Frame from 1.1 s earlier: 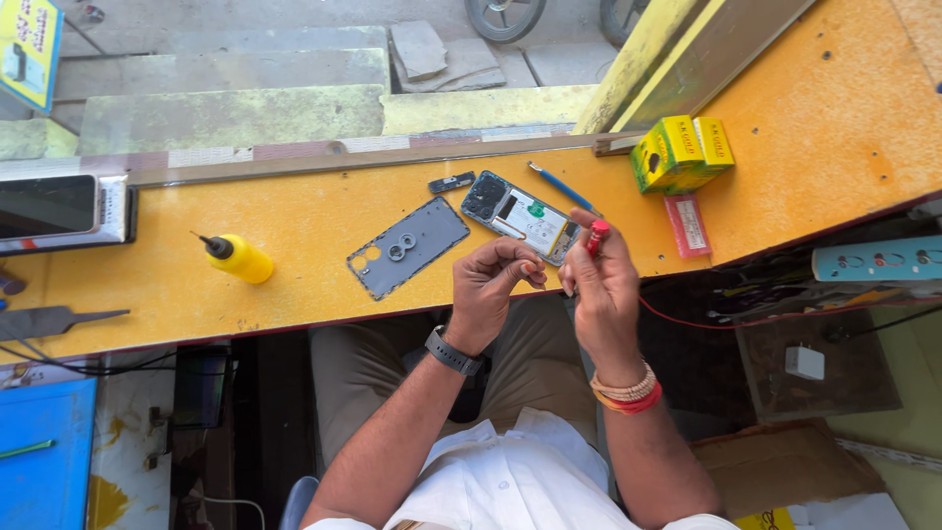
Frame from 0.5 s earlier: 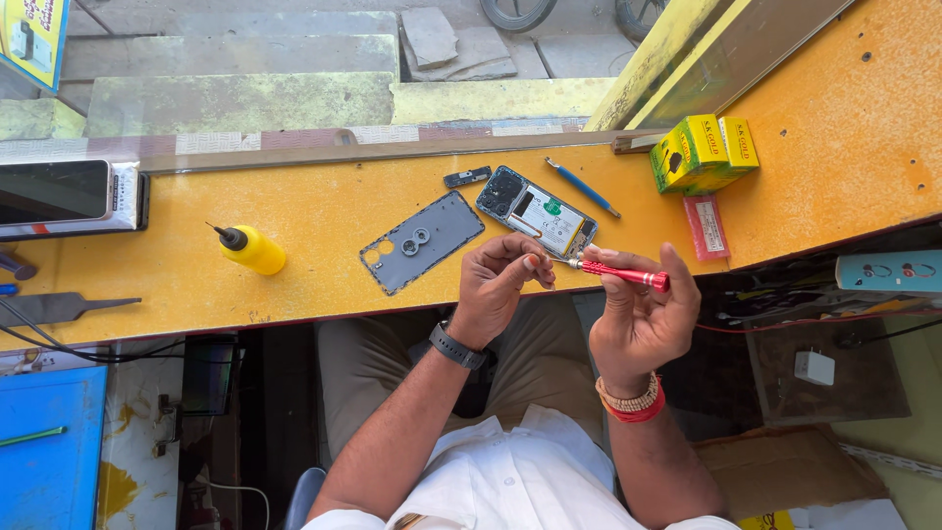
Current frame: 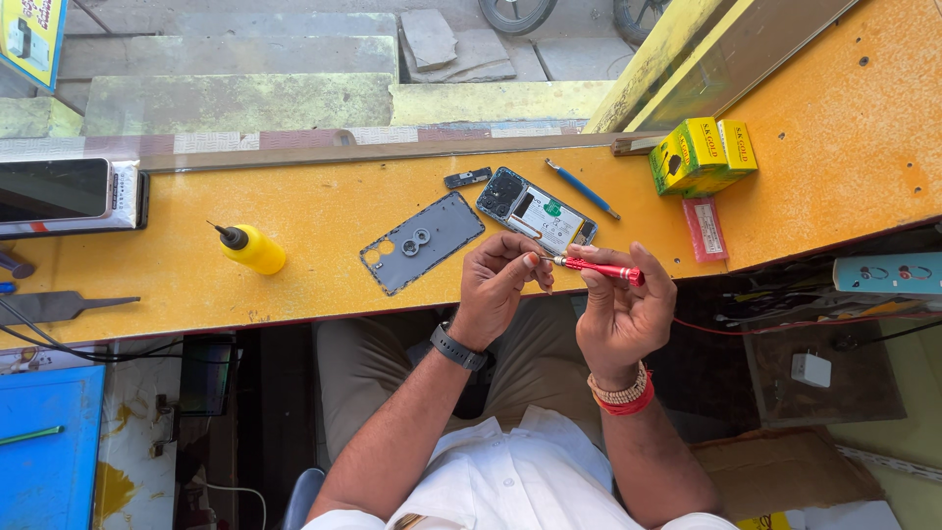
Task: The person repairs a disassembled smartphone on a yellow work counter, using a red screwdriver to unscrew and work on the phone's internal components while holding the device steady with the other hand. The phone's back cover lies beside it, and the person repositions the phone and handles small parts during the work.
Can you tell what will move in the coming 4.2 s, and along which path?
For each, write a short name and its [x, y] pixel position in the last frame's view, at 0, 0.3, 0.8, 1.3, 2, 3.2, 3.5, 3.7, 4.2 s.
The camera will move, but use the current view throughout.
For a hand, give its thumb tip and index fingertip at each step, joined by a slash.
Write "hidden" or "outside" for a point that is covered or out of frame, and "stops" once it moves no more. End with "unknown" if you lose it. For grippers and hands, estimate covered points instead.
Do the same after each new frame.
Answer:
right hand: [591, 268]/[637, 244] [592, 268]/[640, 247] [598, 267]/[646, 249] [575, 266]/[614, 251] [582, 261]/[623, 246] [589, 260]/[633, 242] [586, 262]/[630, 241] [587, 260]/[634, 238] [591, 259]/[638, 235]

